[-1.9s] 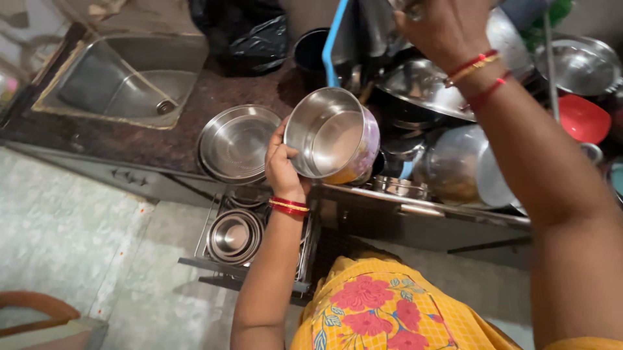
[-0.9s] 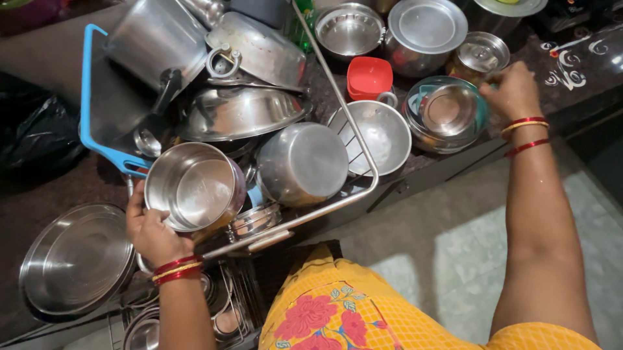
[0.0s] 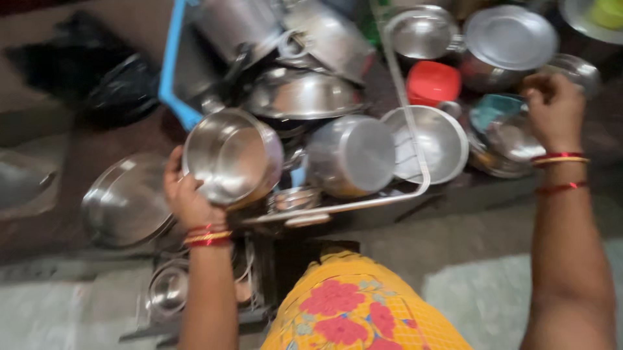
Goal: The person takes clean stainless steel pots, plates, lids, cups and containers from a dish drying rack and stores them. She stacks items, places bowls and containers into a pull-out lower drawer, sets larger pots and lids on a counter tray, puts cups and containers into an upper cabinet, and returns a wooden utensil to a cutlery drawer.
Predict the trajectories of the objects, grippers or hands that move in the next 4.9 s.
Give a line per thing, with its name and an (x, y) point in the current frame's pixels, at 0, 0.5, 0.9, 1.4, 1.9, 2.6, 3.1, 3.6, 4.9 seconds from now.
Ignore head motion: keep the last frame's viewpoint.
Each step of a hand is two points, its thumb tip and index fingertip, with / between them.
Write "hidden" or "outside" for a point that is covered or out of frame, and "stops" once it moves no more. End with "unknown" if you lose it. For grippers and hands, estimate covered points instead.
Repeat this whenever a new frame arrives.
steel pot with purple floral print: (232, 158) (185, 181) (165, 203) (187, 186) (242, 166) (252, 154) (265, 159) (272, 156) (168, 179)
steel lid with ring handle: hidden hidden hidden (289, 144) (502, 91) (496, 81) (266, 144) (271, 146) (169, 169)
plain steel tiffin lid: hidden hidden hidden (276, 126) (528, 65) (565, 58) (272, 107) (269, 108) (298, 139)
left hand: (200, 177)/(179, 149) (152, 212)/(123, 188) (133, 235)/(103, 214) (152, 212)/(129, 191) (209, 179)/(194, 156) (226, 167)/(209, 146) (234, 158)/(217, 142) (253, 153)/(215, 150) (130, 193)/(135, 183)
right hand: (531, 92)/(531, 85) (294, 161)/(276, 140) (296, 150)/(296, 144) (317, 137)/(300, 127) (541, 91)/(547, 90) (544, 86)/(546, 82) (290, 115)/(285, 114) (287, 114)/(283, 117) (295, 113)/(289, 103)

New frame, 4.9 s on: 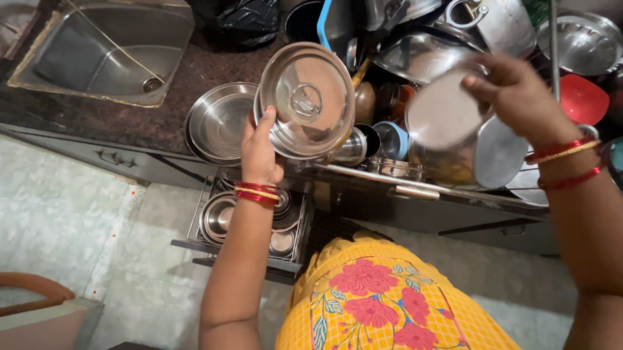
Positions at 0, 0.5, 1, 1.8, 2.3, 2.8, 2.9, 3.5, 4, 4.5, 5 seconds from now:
steel pot with purple floral print: (303, 109) (297, 127) (334, 143) outside outside outside outside hidden hidden hidden hidden
steel lid with ring handle: (307, 99) (301, 119) (323, 140) outside outside outside outside hidden hidden hidden hidden
plain steel tiffin lid: (448, 109) (414, 170) (500, 155) outside outside hidden hidden hidden hidden hidden hidden
round steel tiffin box: (395, 168) (426, 151) (467, 128) outside outside hidden hidden hidden hidden hidden hidden
left hand: (269, 110)/(272, 103) (262, 124)/(265, 114) (293, 139)/(297, 120) outside outside outside outside unknown
right hand: (462, 80)/(456, 69) (417, 141)/(412, 137) (522, 135)/(507, 137) outside outside unknown

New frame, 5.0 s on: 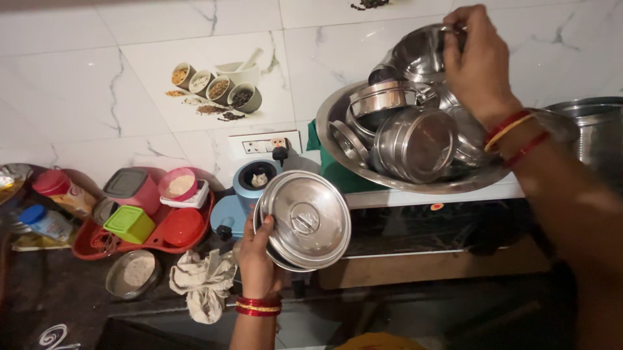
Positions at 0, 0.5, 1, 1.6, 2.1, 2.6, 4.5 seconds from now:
steel pot with purple floral print: (301, 224) (315, 232) (333, 231) (316, 243) (415, 116) (550, 69) (509, 64)
steel lid with ring handle: (305, 218) (321, 227) (333, 234) (298, 238) (426, 98) (584, 39) (521, 20)
plain steel tiffin lid: (428, 52) (408, 65) stops
left hand: (266, 220)/(265, 205) (282, 228)/(278, 211) (285, 228)/(288, 214) (253, 244)/(267, 224) (329, 105)/(332, 90) (524, 42)/(517, 29) (481, 33)/(439, 12)
right hand: (451, 36)/(456, 24) (424, 102)/(426, 64) (388, 235)/(380, 227) (316, 192)/(322, 183) (451, 80)/(429, 78) outside/(614, 23) (550, 28)/(549, 23)

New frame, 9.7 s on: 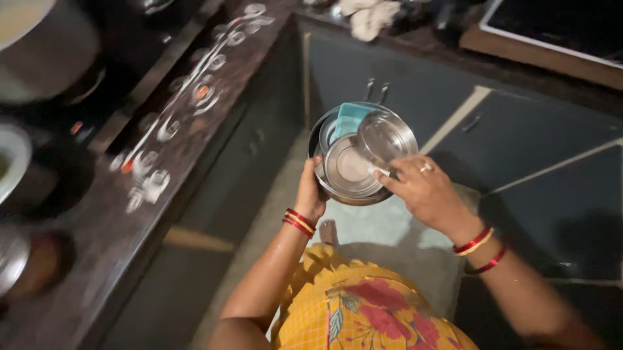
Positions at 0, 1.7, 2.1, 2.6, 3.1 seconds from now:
small round steel container: (352, 165) hidden outside outside hidden
small steel container lid: (386, 138) hidden outside outside hidden
wide shallow steel container: (362, 156) (482, 1) (467, 2) (470, 8) (478, 18)
pale teal square plastic container: (350, 120) outside outside outside outside
small green plastic container: hidden (485, 15) (472, 17) (476, 25) (483, 35)
round grey-blue plastic lid: (331, 134) outside (461, 3) (464, 9) (472, 19)
left hand: (315, 158)/(330, 159) (448, 6)/(447, 6) (435, 6)/(434, 9) (437, 12)/(440, 17) (439, 24)/(443, 28)

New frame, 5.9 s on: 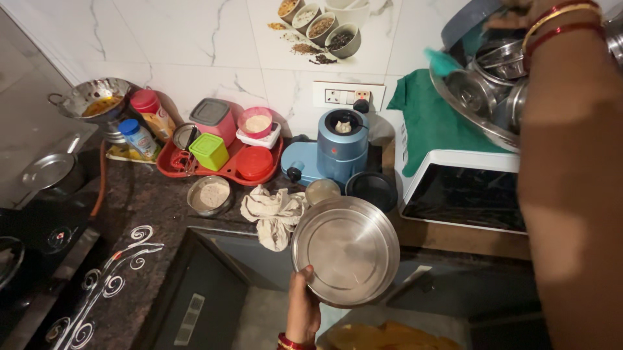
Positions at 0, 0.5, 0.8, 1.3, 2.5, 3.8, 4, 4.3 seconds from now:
wide shallow steel container: (346, 251) (351, 251) (354, 253) (380, 244) hidden hidden hidden hidden
round grey-blue plastic lid: (469, 21) (470, 37) (470, 38) hidden (536, 31) (536, 31) hidden hidden
left hand: (306, 269)/(312, 261) (311, 269)/(317, 261) (314, 269)/(320, 260) (333, 256)/(345, 249) (499, 248)/(509, 251) (444, 235)/(450, 227) (405, 247)/(411, 238) (327, 333)/(329, 312)
right hand: (509, 14)/(499, 2) (490, 44)/(490, 18) (483, 51)/(485, 19) (438, 312)/(389, 256) unknown

